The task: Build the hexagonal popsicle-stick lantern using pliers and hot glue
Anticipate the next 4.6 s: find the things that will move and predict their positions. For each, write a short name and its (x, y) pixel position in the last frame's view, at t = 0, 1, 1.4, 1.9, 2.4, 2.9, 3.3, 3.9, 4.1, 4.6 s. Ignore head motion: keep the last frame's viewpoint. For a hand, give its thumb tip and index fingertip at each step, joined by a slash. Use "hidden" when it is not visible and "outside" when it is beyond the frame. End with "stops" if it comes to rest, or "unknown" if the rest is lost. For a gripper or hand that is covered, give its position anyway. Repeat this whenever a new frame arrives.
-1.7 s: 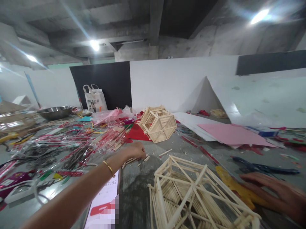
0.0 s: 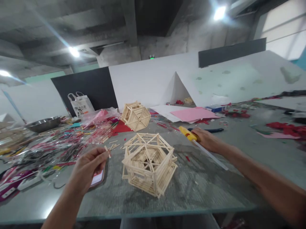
yellow hot glue gun: (188, 134) (177, 129) (177, 140) (177, 144) (181, 143) (182, 139) (183, 140) (179, 141) stops
short wooden stick: (108, 152) (120, 138) (141, 135) (155, 131) (130, 132) (113, 127) (119, 130) (158, 128) stops
left hand: (109, 152)/(108, 155) (122, 138)/(119, 142) (145, 135)/(141, 139) (159, 133)/(154, 136) (132, 132)/(129, 134) (118, 136)/(116, 137) (121, 133)/(118, 135) (162, 128)/(157, 132) stops
right hand: (192, 139)/(191, 138) (174, 134)/(179, 133) (173, 147)/(176, 140) (174, 152)/(177, 145) (174, 147)/(174, 139) (175, 142)/(175, 134) (173, 143)/(174, 136) (173, 146)/(179, 139) stops

